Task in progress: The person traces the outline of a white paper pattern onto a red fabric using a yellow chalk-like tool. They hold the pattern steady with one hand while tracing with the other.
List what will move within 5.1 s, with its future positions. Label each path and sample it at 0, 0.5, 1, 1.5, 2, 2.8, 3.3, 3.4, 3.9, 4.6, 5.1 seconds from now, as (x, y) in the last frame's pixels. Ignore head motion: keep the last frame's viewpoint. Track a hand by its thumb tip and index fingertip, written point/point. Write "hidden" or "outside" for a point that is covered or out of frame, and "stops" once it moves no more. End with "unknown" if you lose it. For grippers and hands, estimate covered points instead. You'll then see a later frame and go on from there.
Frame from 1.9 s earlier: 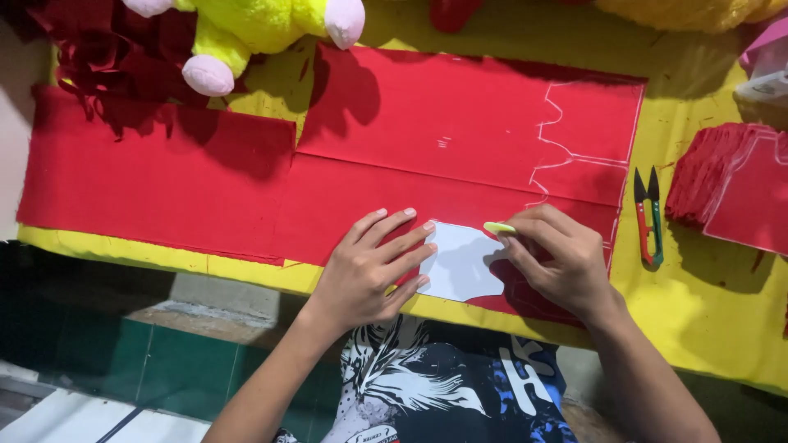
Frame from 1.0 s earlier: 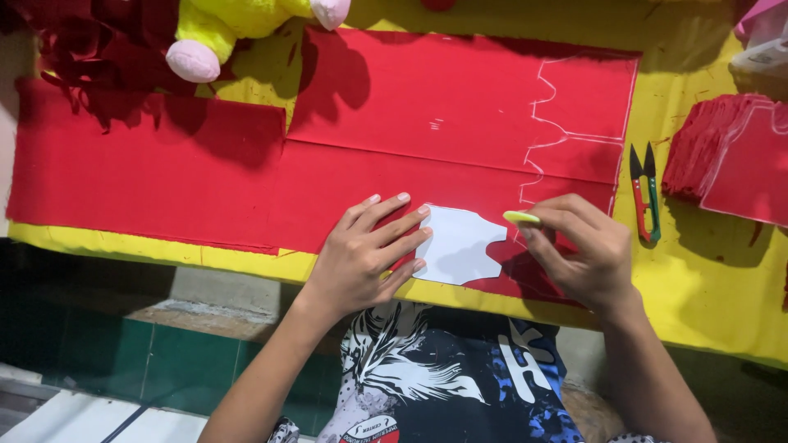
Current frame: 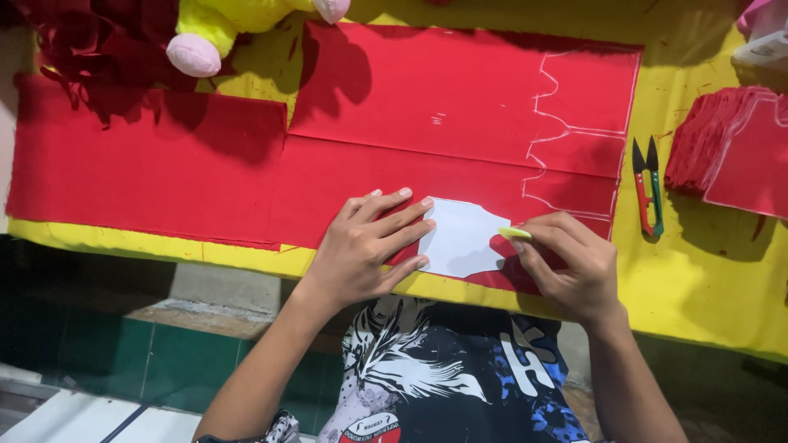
white paper pattern: (462, 237) (461, 237) (460, 236) (459, 237) (460, 238) (464, 239) (467, 174) (467, 156) (467, 135) (487, 82) (486, 78)
yellow tailor's chalk: (515, 233) (517, 229) (516, 226) (516, 225) (517, 225) (522, 228) (527, 228) (527, 225) stops
left hand: (428, 257)/(435, 225) (427, 259)/(434, 227) (427, 260)/(434, 227) (427, 260)/(434, 228) (427, 260)/(434, 228) (430, 260)/(437, 228) (429, 194)/(441, 161) (428, 174)/(439, 141) (432, 160)/(438, 120) (451, 106)/(465, 63) (446, 90)/(455, 66)
right hand: (518, 236)/(515, 237) (520, 233)/(518, 234) (518, 231)/(516, 229) (518, 229)/(515, 228) (519, 230)/(517, 228) (523, 234)/(520, 233) (526, 232)/(524, 230) (527, 230)/(524, 231) (525, 230)/(524, 229) (529, 224)/(526, 225) (528, 222)/(524, 221)

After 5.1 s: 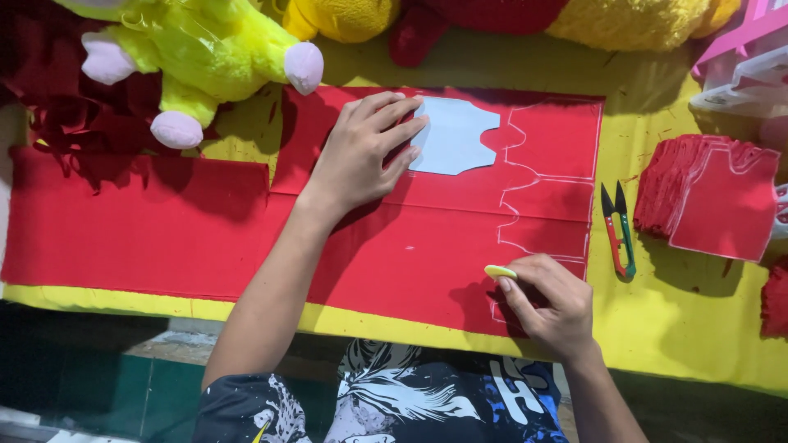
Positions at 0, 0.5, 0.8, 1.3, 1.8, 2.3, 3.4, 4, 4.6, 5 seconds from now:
yellow tailor's chalk: (500, 272) (501, 272) (500, 271) (500, 270) (499, 269) (499, 270) (454, 75) (417, 80) (419, 85) (425, 85)
left hand: (417, 147)/(423, 125) (419, 146)/(421, 124) (417, 148)/(420, 121) (415, 143)/(421, 119) (401, 138)/(419, 122) (416, 152)/(420, 118) (418, 149)/(420, 115) (416, 144)/(418, 109) stops
right hand: (499, 275)/(495, 273) (499, 274)/(497, 272) (500, 280)/(497, 269) (500, 279)/(498, 266) (500, 278)/(497, 267) (500, 278)/(497, 267) (465, 85)/(461, 74) (434, 84)/(425, 75) (441, 80)/(440, 85) (445, 77)/(446, 87)

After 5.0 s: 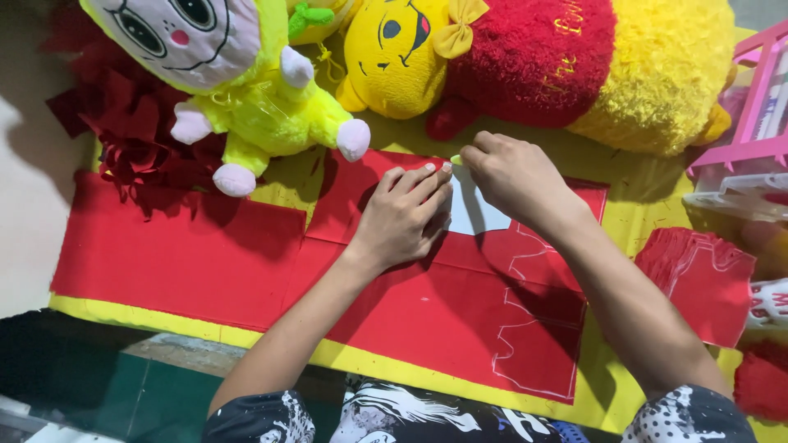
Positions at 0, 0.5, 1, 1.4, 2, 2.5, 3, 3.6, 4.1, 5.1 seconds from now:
yellow tailor's chalk: (457, 160) (461, 161) (496, 164) (484, 163) (497, 166) (497, 167) (494, 172) (502, 172) (499, 176) (526, 185)
left hand: (447, 213)/(452, 183) (447, 214)/(455, 185) (442, 214)/(467, 184) (455, 216)/(468, 187) (457, 218)/(486, 183) (460, 218)/(484, 187) (455, 221)/(487, 183) (462, 220)/(491, 184) (465, 220)/(493, 186) (475, 220)/(505, 192)
right hand: (475, 157)/(476, 164) (480, 163)/(480, 167) (512, 167)/(515, 169) (498, 168)/(493, 162) (511, 173)/(505, 164) (507, 176)/(511, 171) (500, 188)/(512, 178) (519, 179)/(521, 179) (518, 184)/(518, 180) (524, 190)/(528, 174)

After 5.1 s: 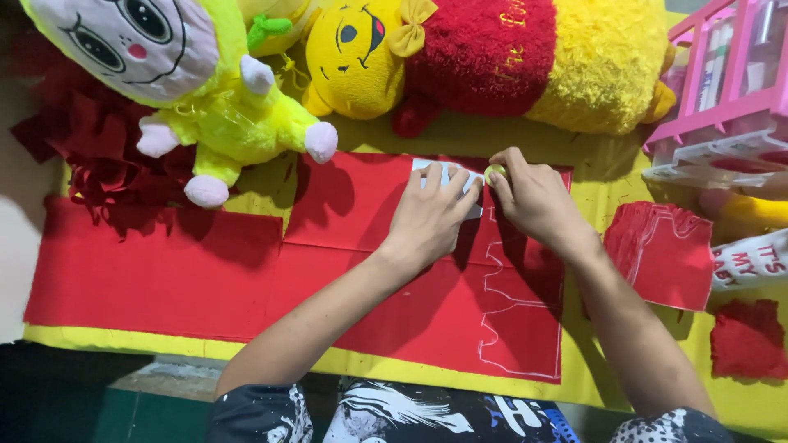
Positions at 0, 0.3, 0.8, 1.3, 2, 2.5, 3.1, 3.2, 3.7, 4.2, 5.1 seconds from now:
yellow tailor's chalk: (494, 174) (494, 172) (493, 172) (508, 174) (482, 185) (473, 189) (480, 189) (478, 189) (478, 192) (495, 181) (477, 193)
right hand: (492, 178)/(494, 163) (492, 175)/(494, 163) (491, 173)/(493, 161) (507, 182)/(512, 162) (500, 188)/(490, 186) (487, 192)/(473, 190) (496, 189)/(484, 187) (492, 190)/(480, 188) (491, 194)/(482, 190) (495, 190)/(499, 167) (477, 193)/(480, 183)

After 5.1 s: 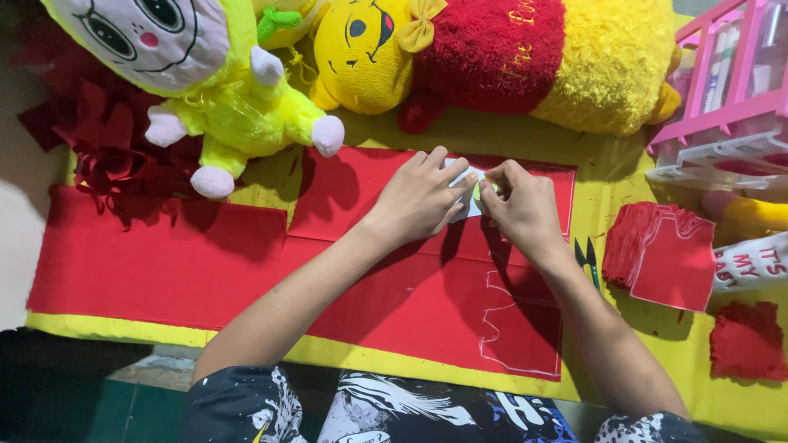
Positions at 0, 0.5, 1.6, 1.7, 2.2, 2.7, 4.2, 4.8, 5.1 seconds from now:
yellow tailor's chalk: (480, 190) (490, 189) (493, 185) (489, 186) (476, 188) (479, 193) (501, 195) (497, 206) (497, 207)
right hand: (481, 190)/(483, 180) (490, 190)/(487, 173) (491, 190)/(491, 176) (489, 192)/(488, 178) (484, 196)/(489, 193) (492, 203)/(494, 201) (504, 207)/(506, 196) (494, 207)/(496, 195) (491, 207)/(490, 195)

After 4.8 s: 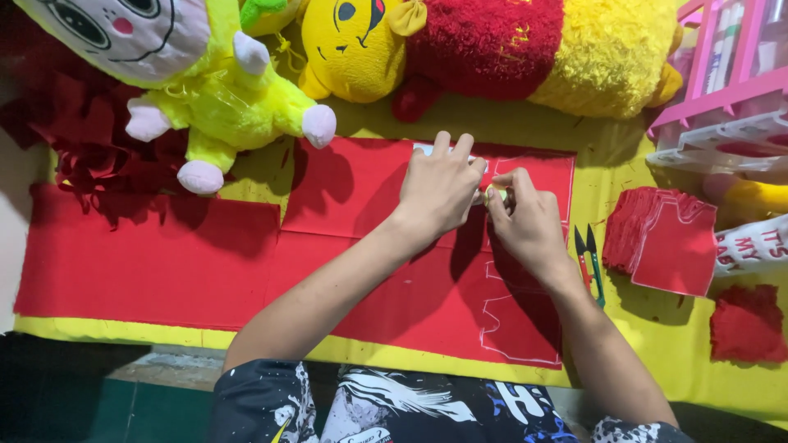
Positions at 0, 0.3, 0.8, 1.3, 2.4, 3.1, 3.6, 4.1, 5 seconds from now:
yellow tailor's chalk: (496, 194) (496, 196) (493, 201) (478, 203) (475, 210) (477, 208) (477, 211) (460, 213) (484, 206)
left hand: (469, 199)/(469, 170) (471, 198)/(470, 171) (464, 198)/(465, 168) (464, 197)/(467, 165) (465, 196)/(467, 165) (467, 197)/(468, 166) (453, 202)/(465, 169) (453, 202)/(463, 168) (463, 201)/(467, 168)
right hand: (493, 196)/(495, 184) (490, 196)/(489, 184) (503, 208)/(497, 199) (495, 214)/(484, 204) (492, 215)/(482, 209) (489, 215)/(481, 207) (496, 214)/(486, 211) (480, 219)/(467, 211) (497, 210)/(488, 208)

